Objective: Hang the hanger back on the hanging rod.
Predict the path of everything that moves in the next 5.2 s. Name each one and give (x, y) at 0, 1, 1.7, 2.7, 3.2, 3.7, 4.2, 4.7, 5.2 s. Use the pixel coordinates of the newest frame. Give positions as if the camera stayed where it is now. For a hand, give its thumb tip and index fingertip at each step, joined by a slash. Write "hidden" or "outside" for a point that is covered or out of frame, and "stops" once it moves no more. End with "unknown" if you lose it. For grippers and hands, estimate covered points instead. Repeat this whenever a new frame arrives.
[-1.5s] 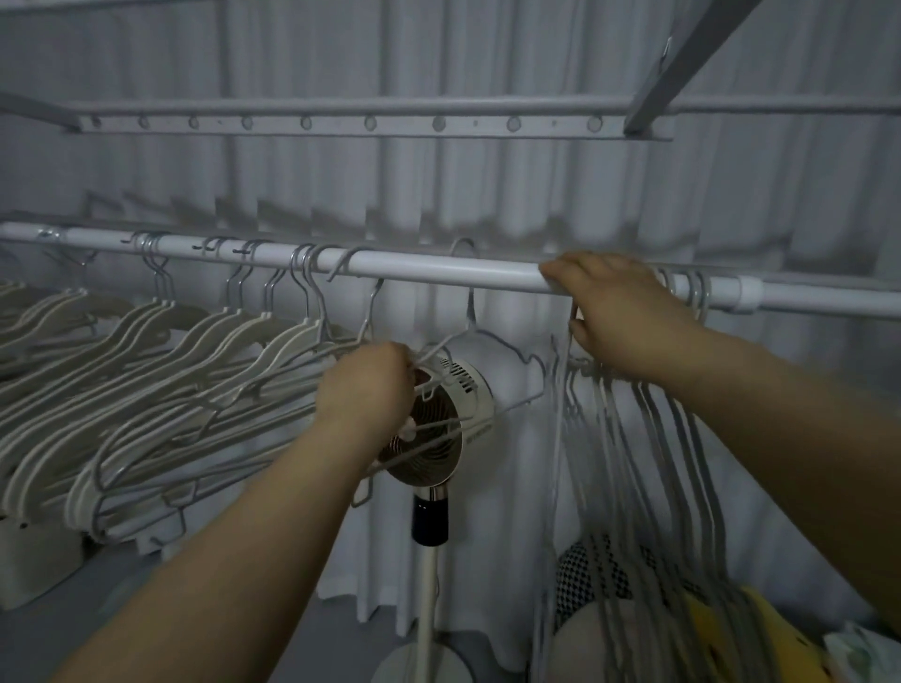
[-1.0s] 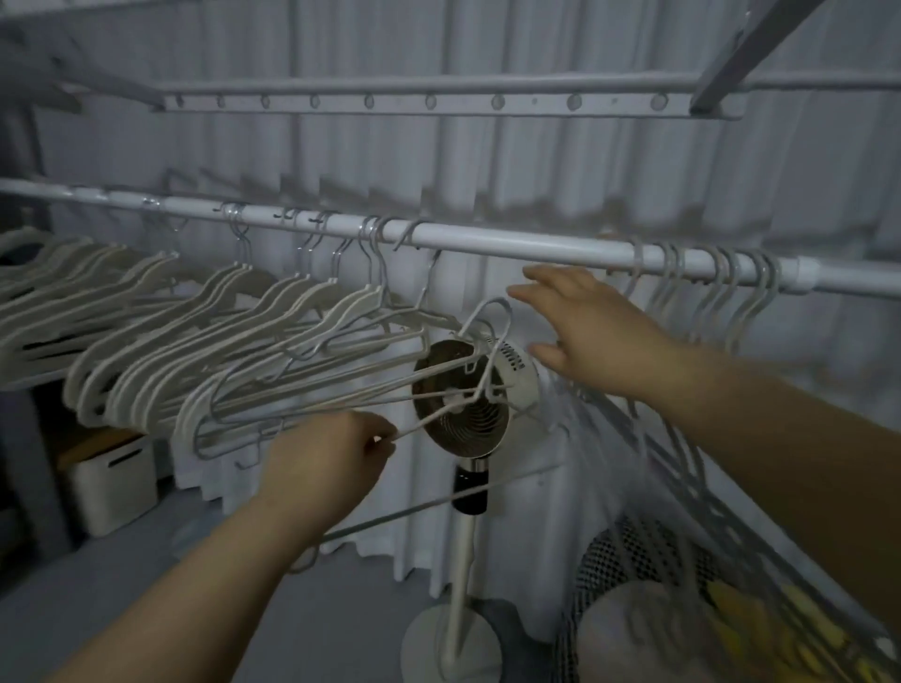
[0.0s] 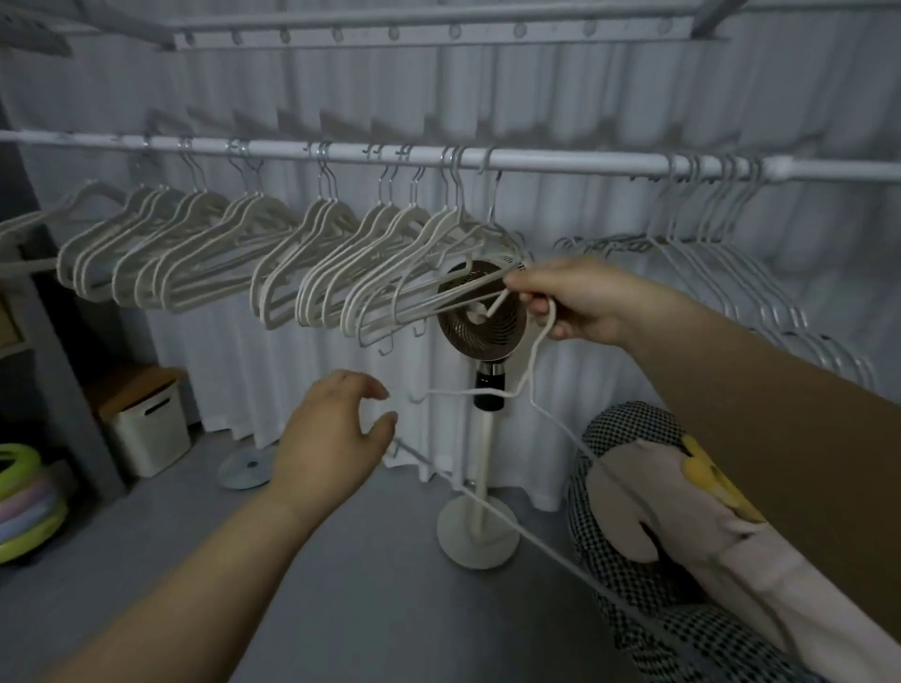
grey wire hanger: (532, 465) (524, 340) (578, 280) (583, 282) (607, 279) hidden hidden hidden hidden
grey wire hanger: (465, 265) (465, 265) (465, 265) (466, 265) (499, 255) (533, 282) (511, 337) (413, 425) (386, 462)
bunch of grey wire hangers: (725, 289) (704, 316) (696, 295) (672, 287) (674, 285) (693, 276) (685, 271) stops
left hand: (391, 404)/(389, 387) (521, 317)/(542, 313) (583, 255)/(600, 254) (447, 249)/(437, 240) (468, 239)/(465, 248) (514, 254)/(507, 264) (446, 319)/(448, 328) (260, 378)/(255, 342) (386, 437)/(400, 424)
right hand: (499, 279)/(521, 295) (619, 194)/(614, 178) (636, 194)/(639, 146) (596, 200)/(597, 157) (616, 224)/(617, 166) (633, 218)/(624, 153) (524, 248)/(518, 249) (382, 265)/(393, 292) (404, 263)/(402, 273)

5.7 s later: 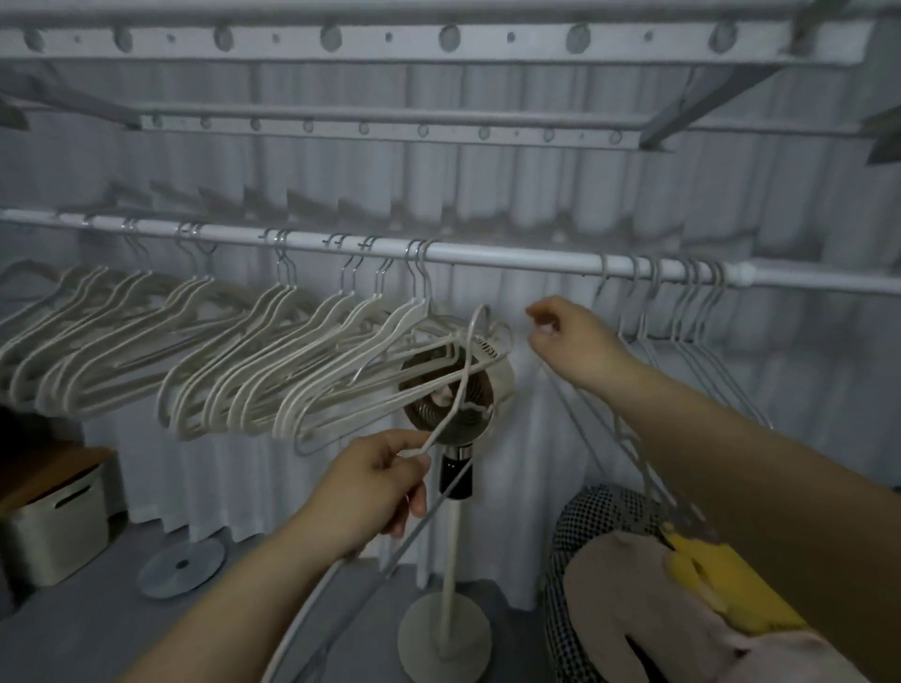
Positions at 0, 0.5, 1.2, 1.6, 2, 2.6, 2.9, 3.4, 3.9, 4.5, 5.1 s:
grey wire hanger: (429, 472) (509, 370) (579, 374) hidden hidden hidden hidden hidden hidden hidden hidden
bunch of grey wire hangers: (676, 408) (663, 389) (649, 377) (583, 358) stops
small bunch of white and grey hangers: (380, 352) (380, 352) (380, 352) (380, 352) (381, 351) (418, 364) (454, 365) (498, 356) (450, 371) stops
white plastic hanger with metal hook: hidden hidden hidden hidden (336, 337) (341, 337) (353, 342) (423, 350) (394, 407) (156, 548) outside
left hand: (422, 448)/(447, 442) (499, 340)/(519, 320) (542, 342)/(546, 336) (402, 303)/(417, 304) (322, 342)/(325, 324) (322, 364)/(326, 340) (325, 357)/(325, 355) (395, 329)/(381, 343) (335, 394)/(332, 418) outside (118, 631)/(125, 663)
right hand: (526, 329)/(524, 307) (593, 290)/(583, 244) (583, 278)/(582, 256) (496, 264)/(499, 235) (384, 262)/(394, 229) (446, 274)/(452, 244) (481, 276)/(485, 245) (514, 279)/(511, 245) (439, 309)/(443, 285) (199, 318)/(192, 358) (177, 431)/(134, 464)

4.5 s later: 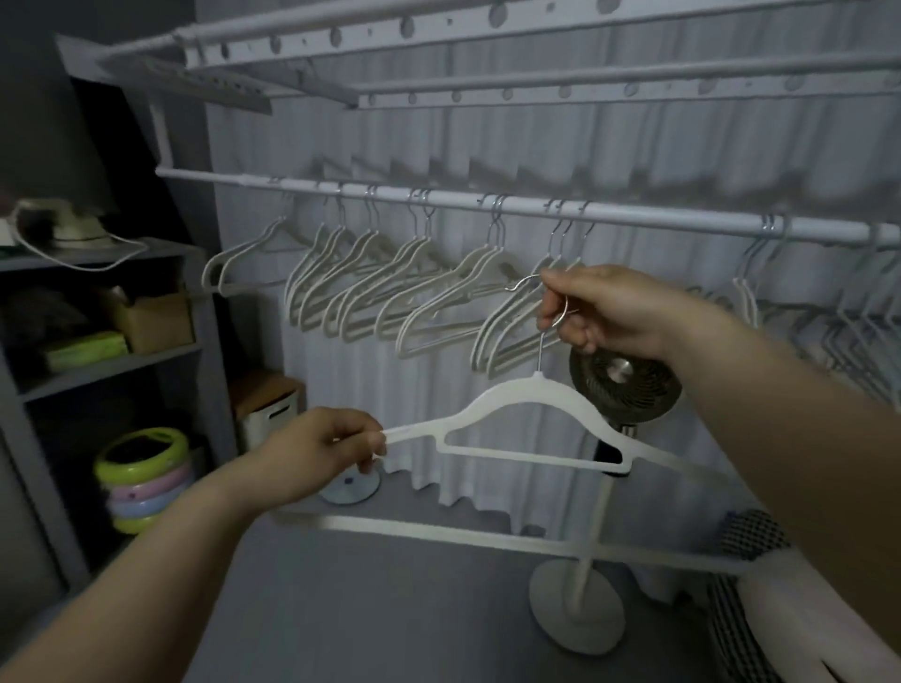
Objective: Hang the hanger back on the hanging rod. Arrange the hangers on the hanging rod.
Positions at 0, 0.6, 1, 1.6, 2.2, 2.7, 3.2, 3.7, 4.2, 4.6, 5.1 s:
small bunch of white and grey hangers: (746, 317) (746, 317) (746, 317) (773, 359) (759, 343) (767, 348) (742, 334) (782, 339) (807, 345) (773, 352) (773, 352)
white plastic hanger with metal hook: (535, 458) (514, 554) (565, 516) (634, 366) (654, 311) (711, 343) (695, 327) (717, 333) (761, 349) (745, 344) (745, 344)
white plastic hanger with metal hook: (556, 303) (556, 303) (556, 303) (556, 303) (556, 303) (556, 303) (591, 310) (615, 312) (633, 359) (622, 422) (555, 491)
left hand: (385, 428)/(383, 459) (518, 513)/(513, 538) (550, 524)/(586, 504) (613, 379)/(633, 370) (648, 312)/(657, 305) (692, 297)/(694, 287) (617, 323)/(600, 285) (603, 315)/(610, 308) (608, 359)/(623, 346) (566, 429)/(598, 419) (417, 468)/(413, 433)
right hand: (534, 275)/(543, 309) (539, 368)/(523, 389) (629, 341)/(614, 366) (740, 247)/(728, 239) (746, 249)/(755, 203) (750, 250)/(763, 205) (708, 245)/(705, 196) (747, 253)/(746, 204) (748, 279)/(741, 244) (640, 329)/(639, 337) (534, 363)/(572, 388)

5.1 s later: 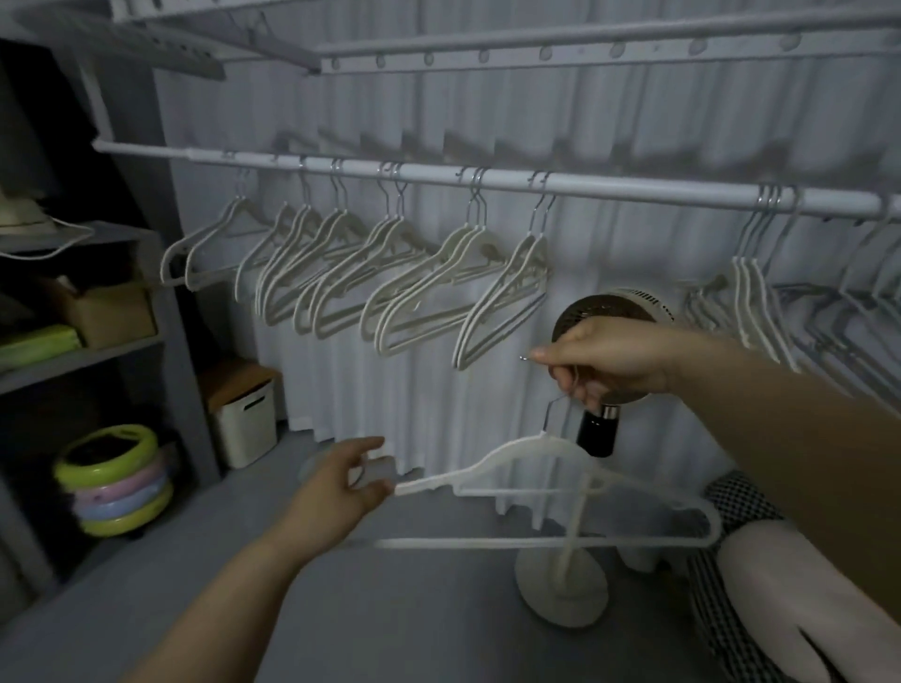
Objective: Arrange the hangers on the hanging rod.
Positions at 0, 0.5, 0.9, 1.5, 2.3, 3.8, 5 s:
small bunch of white and grey hangers: (760, 317) (760, 317) (760, 317) (760, 317) (746, 321) (747, 327) (804, 335)
white plastic hanger with metal hook: (736, 313) (736, 313) (736, 313) (736, 313) (736, 313) (731, 318) (780, 330)
white plastic hanger with metal hook: (542, 493) (514, 606) (533, 541) (629, 376) (692, 312) (708, 313) (736, 318)
white plastic hanger with metal hook: (517, 289) (517, 289) (517, 289) (517, 289) (517, 289) (565, 282) (491, 484)
left hand: (392, 474)/(386, 434) (498, 532)/(490, 487) (544, 527)/(543, 482) (622, 369)/(631, 357) (689, 288)/(698, 297) (546, 276)/(549, 282) (364, 462)/(387, 467)
right hand: (517, 356)/(559, 384) (496, 369)/(506, 410) (554, 342)/(556, 377) (726, 242)/(721, 235) (751, 232)/(750, 180) (723, 224)/(718, 199) (501, 339)/(537, 361)

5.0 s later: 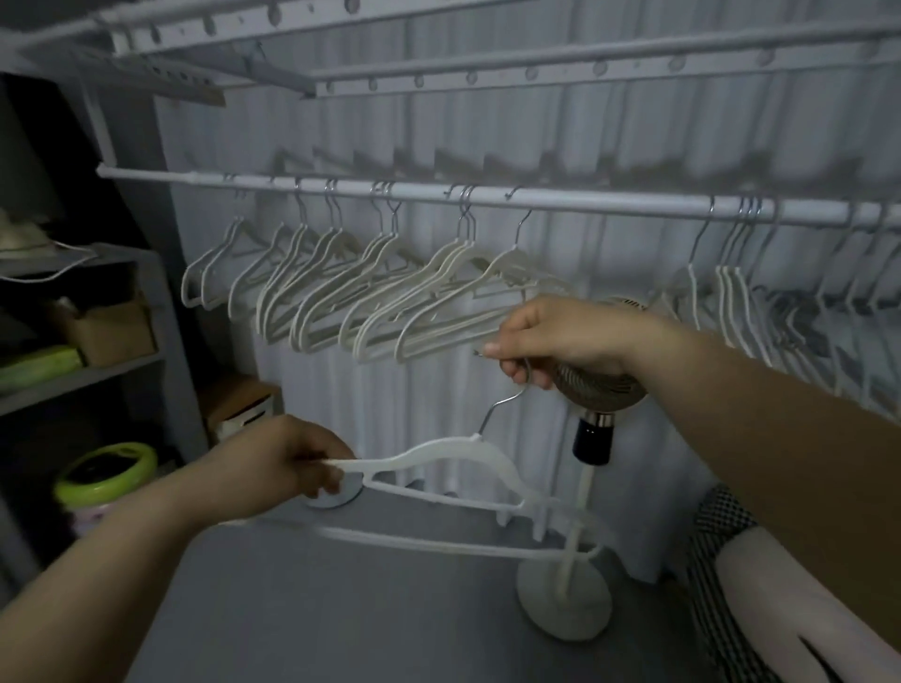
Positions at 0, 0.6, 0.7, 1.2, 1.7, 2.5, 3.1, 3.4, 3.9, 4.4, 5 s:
small bunch of white and grey hangers: (746, 324) (746, 324) (746, 324) (746, 324) (753, 351) (751, 349) (735, 335) (717, 326) stops
white plastic hanger with metal hook: (697, 313) (697, 313) (697, 313) (697, 313) (685, 339) (689, 334) (696, 326) hidden hidden hidden hidden
white plastic hanger with metal hook: (465, 493) (513, 571) (521, 556) (518, 468) (563, 353) (613, 320) (664, 332) (650, 330) (667, 335) (647, 330) (647, 330)
white plastic hanger with metal hook: (486, 293) (486, 293) (486, 293) (486, 293) (486, 293) (486, 293) (486, 293) (486, 293) (503, 296) (532, 338) (504, 424)
left hand: (340, 473)/(360, 478) (505, 493)/(495, 446) (539, 502)/(503, 439) (515, 458)/(533, 437) (572, 337)/(589, 321) (641, 280)/(649, 261) (670, 299)/(678, 283) (579, 253)/(583, 242) (483, 301)/(497, 301) (506, 329)/(516, 325) (413, 414)/(441, 415)
right hand: (469, 351)/(502, 371) (478, 355)/(491, 383) (484, 343)/(494, 371) (542, 294)/(547, 320) (698, 214)/(694, 186) (723, 232)/(722, 179) (682, 224)/(689, 174) (620, 224)/(614, 184) (608, 214)/(603, 181) (601, 247)/(587, 229) (487, 320)/(485, 335)

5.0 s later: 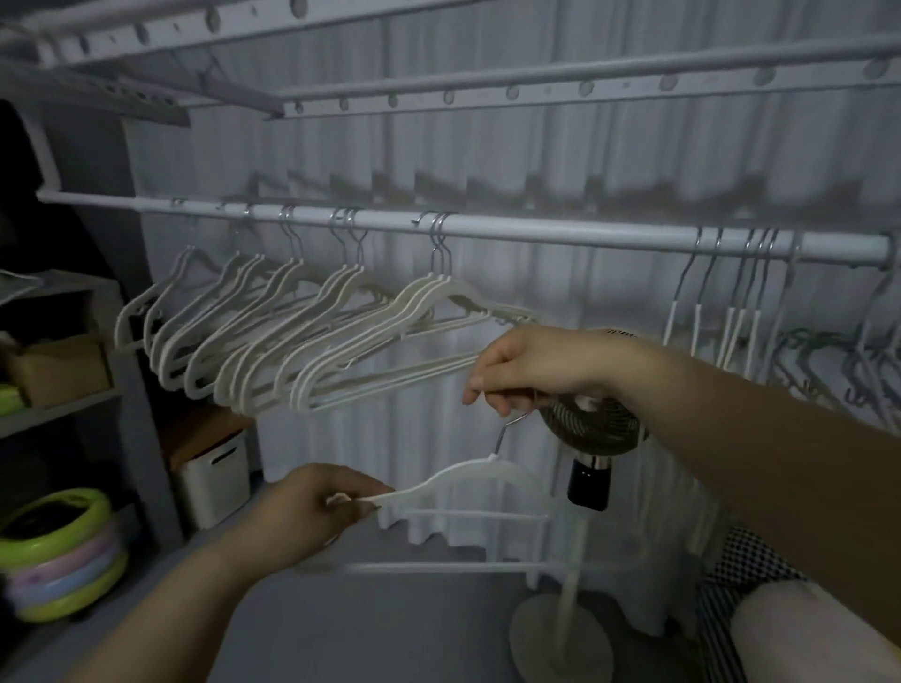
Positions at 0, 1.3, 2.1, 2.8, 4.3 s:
white plastic hanger with metal hook: (662, 387) (662, 387) (651, 373) hidden hidden
white plastic hanger with metal hook: (486, 514) (460, 449) (530, 347) (517, 354) (533, 346)
left hand: (371, 500)/(403, 512) (443, 449)/(459, 436) (523, 334)/(537, 328) (486, 296)/(489, 285) (403, 317)/(419, 311)
right hand: (462, 382)/(460, 403) (531, 326)/(524, 301) (617, 267)/(612, 208) (536, 257)/(532, 195) (481, 264)/(473, 207)

